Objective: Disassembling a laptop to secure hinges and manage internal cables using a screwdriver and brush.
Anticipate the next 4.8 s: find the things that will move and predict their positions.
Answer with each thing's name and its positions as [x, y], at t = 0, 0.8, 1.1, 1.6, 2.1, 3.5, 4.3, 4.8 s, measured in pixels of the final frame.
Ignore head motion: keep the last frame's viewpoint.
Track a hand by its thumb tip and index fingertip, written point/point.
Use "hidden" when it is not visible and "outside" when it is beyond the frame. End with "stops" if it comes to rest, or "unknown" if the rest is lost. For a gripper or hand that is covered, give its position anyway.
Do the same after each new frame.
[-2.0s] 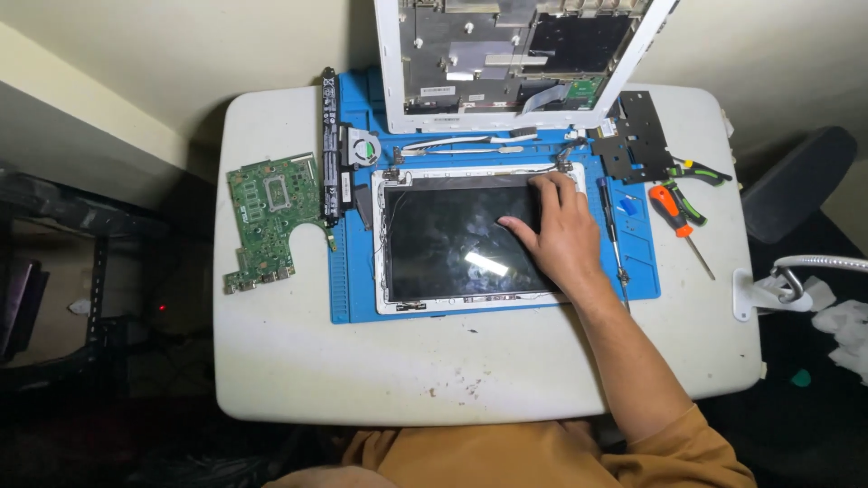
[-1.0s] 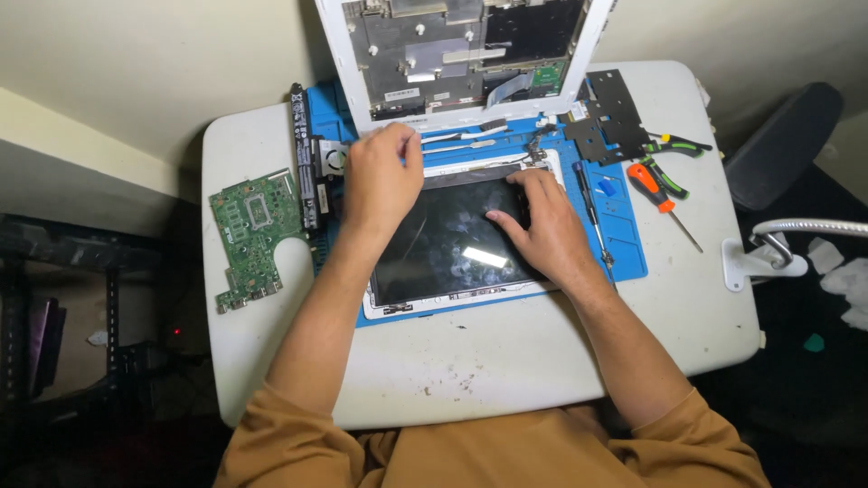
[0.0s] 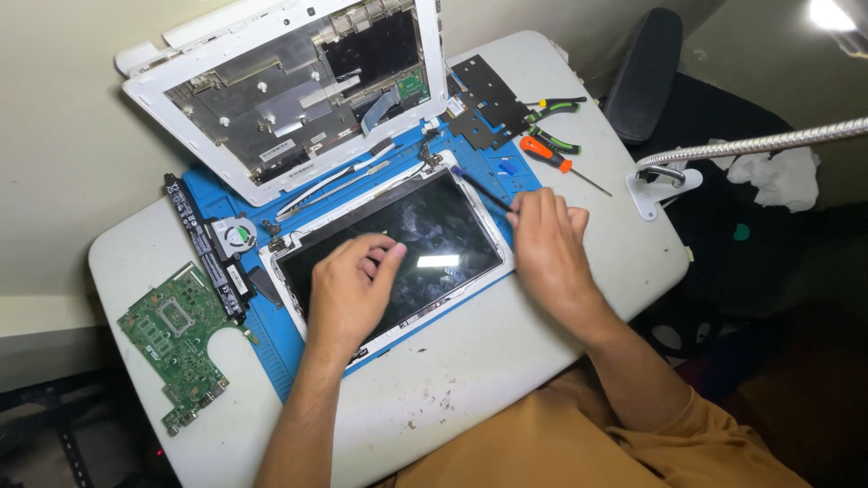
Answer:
black precision screwdriver with blue cap: [510, 210] [347, 274] [346, 274] [341, 274] [363, 296] [328, 285] [351, 292] [360, 290]
left hand: [402, 251]/[392, 243] [296, 292]/[315, 290] [297, 291]/[315, 288] [293, 293]/[310, 289] [311, 318]/[336, 314] [268, 315]/[294, 311] [307, 315]/[330, 312] [320, 315]/[342, 312]
right hand: [509, 218]/[515, 214] [522, 184]/[520, 173] [522, 187]/[518, 184] [504, 193]/[503, 191] [470, 234]/[467, 243] [422, 245]/[422, 239] [458, 230]/[451, 224] [459, 229]/[452, 225]

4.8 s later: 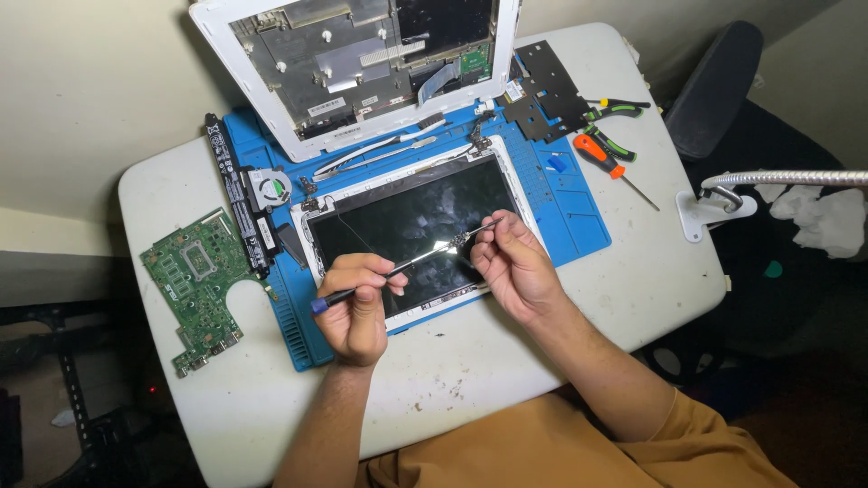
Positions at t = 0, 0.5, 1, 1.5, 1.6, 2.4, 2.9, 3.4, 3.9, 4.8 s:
black precision screwdriver with blue cap: [403, 267] [431, 221] [537, 101] [533, 100] [533, 100] [550, 107] [545, 98] [556, 107] [552, 110] [540, 99]
left hand: [361, 286]/[381, 286] [404, 233]/[413, 233] [547, 108]/[546, 108] [540, 108]/[537, 114] [540, 110]/[535, 115] [571, 115]/[562, 102] [570, 106]/[540, 97] [567, 114]/[581, 91] [571, 113]/[581, 83] [542, 107]/[568, 75]
right hand: [503, 221]/[497, 215] [516, 205]/[506, 195] [519, 145]/[513, 140] [514, 150]/[509, 143] [514, 150]/[509, 143] [528, 124]/[530, 129] [529, 121]/[521, 123] [527, 128]/[550, 131] [524, 125]/[540, 129] [518, 126]/[522, 114]

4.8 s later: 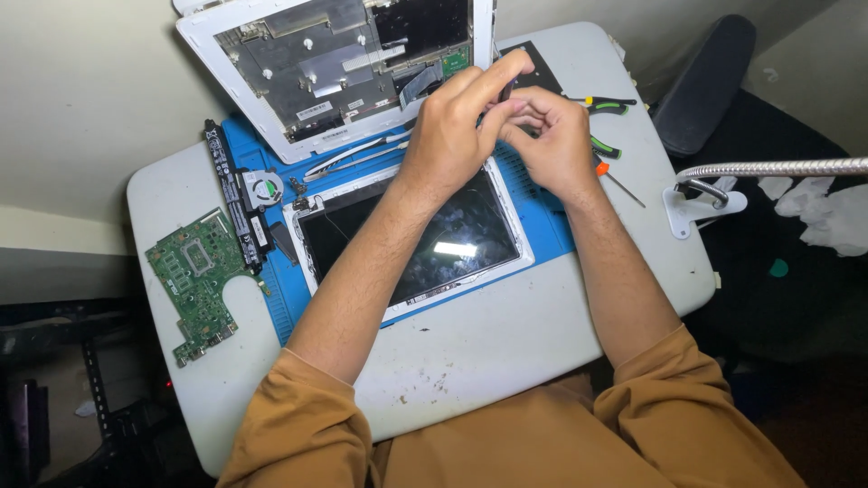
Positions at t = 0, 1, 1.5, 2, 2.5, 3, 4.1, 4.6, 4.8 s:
black precision screwdriver with blue cap: [505, 95] [342, 219] [346, 237] [345, 239] [341, 240] [343, 243] [359, 251] [368, 246] [380, 229]
left hand: [509, 102]/[528, 70] [302, 222]/[259, 205] [299, 240]/[259, 228] [299, 243]/[262, 230] [296, 246]/[256, 232] [298, 250]/[258, 236] [321, 260]/[291, 254] [331, 253]/[311, 245] [346, 225]/[330, 207]
right hand: [492, 122]/[495, 109] [446, 237]/[446, 222] [442, 230]/[442, 228] [443, 234]/[441, 232] [432, 238]/[431, 231] [430, 232]/[432, 235] [441, 226]/[443, 234] [441, 231]/[444, 237] [454, 229]/[453, 231]

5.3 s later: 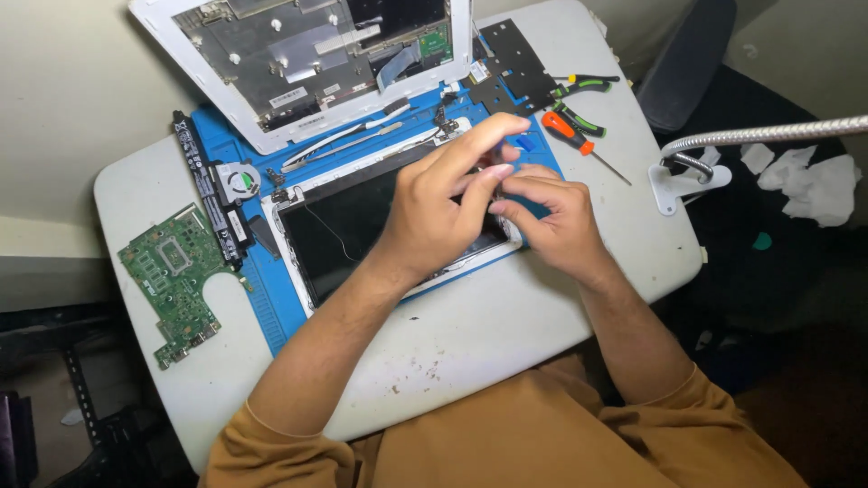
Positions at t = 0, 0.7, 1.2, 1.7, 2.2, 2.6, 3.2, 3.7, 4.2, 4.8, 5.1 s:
black precision screwdriver with blue cap: [484, 168] hidden hidden [534, 210] [531, 216] hidden hidden hidden hidden [380, 223] [320, 266]
left hand: [504, 162]/[518, 119] [542, 178]/[558, 144] [545, 177]/[561, 146] [549, 195]/[588, 178] [571, 210]/[603, 179] [565, 203]/[602, 179] [567, 202]/[596, 187] [556, 194]/[595, 174] [566, 203]/[585, 179] [341, 211]/[300, 189] [262, 263]/[219, 255]
right hand: [495, 205]/[491, 191] [515, 203]/[508, 208] [516, 201]/[508, 204] [533, 208]/[526, 207] [543, 208]/[542, 201] [540, 206]/[545, 201] [537, 209]/[544, 203] [532, 209]/[532, 207] [540, 208]/[538, 201] [559, 171]/[556, 163] [542, 163]/[540, 156]

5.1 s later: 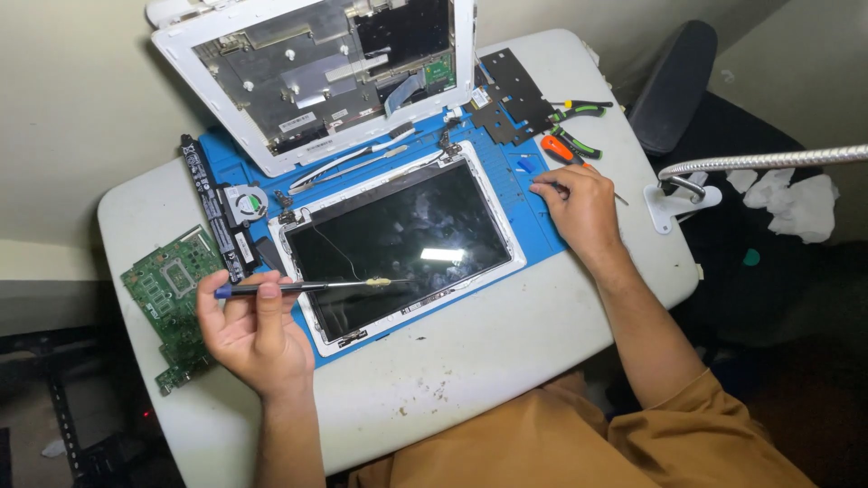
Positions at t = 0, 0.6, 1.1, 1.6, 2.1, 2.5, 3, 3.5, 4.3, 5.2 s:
black precision screwdriver with blue cap: [323, 285] [275, 321] [235, 376] [276, 413] [285, 403] [289, 401] [260, 407] [206, 351] hidden hidden
left hand: [265, 283]/[223, 275] [207, 333]/[164, 332] [159, 411]/[108, 418] [205, 468]/[135, 486] [218, 453]/[152, 473] [224, 455]/[159, 479] [226, 445]/[172, 466] [217, 348]/[192, 329] [238, 339]/[225, 321] [269, 350]/[258, 332]
right hand: [537, 183]/[535, 176] [528, 181]/[534, 179] [426, 284]/[429, 277] [402, 331]/[415, 313] [403, 332]/[416, 315] [402, 331]/[414, 314] [368, 330]/[369, 303] [270, 351]/[252, 335] [281, 336]/[283, 341] [283, 340]/[301, 332]

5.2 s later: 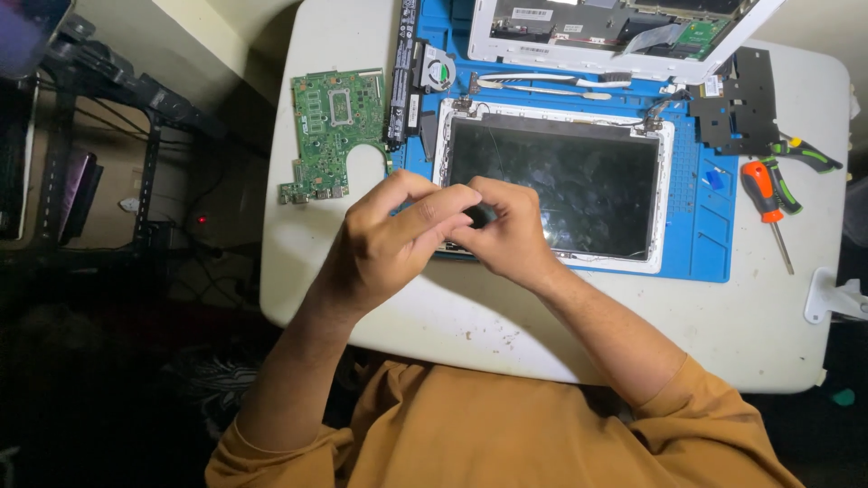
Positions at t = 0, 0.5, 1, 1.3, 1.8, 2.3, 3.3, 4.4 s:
black precision screwdriver with blue cap: hidden hidden hidden hidden hidden [422, 219] [430, 201] [499, 248]
left hand: [464, 217]/[475, 194] [455, 213]/[470, 194] [466, 222]/[485, 201] [458, 209]/[489, 192] [464, 209]/[474, 193] [413, 212]/[399, 204] [390, 193]/[336, 166] [446, 250]/[384, 232]
right hand: [439, 219]/[458, 220] [441, 225]/[443, 231] [438, 229]/[448, 231] [436, 225]/[447, 228] [445, 215]/[439, 212] [665, 187]/[661, 180] [722, 195]/[725, 195] [592, 253]/[631, 240]

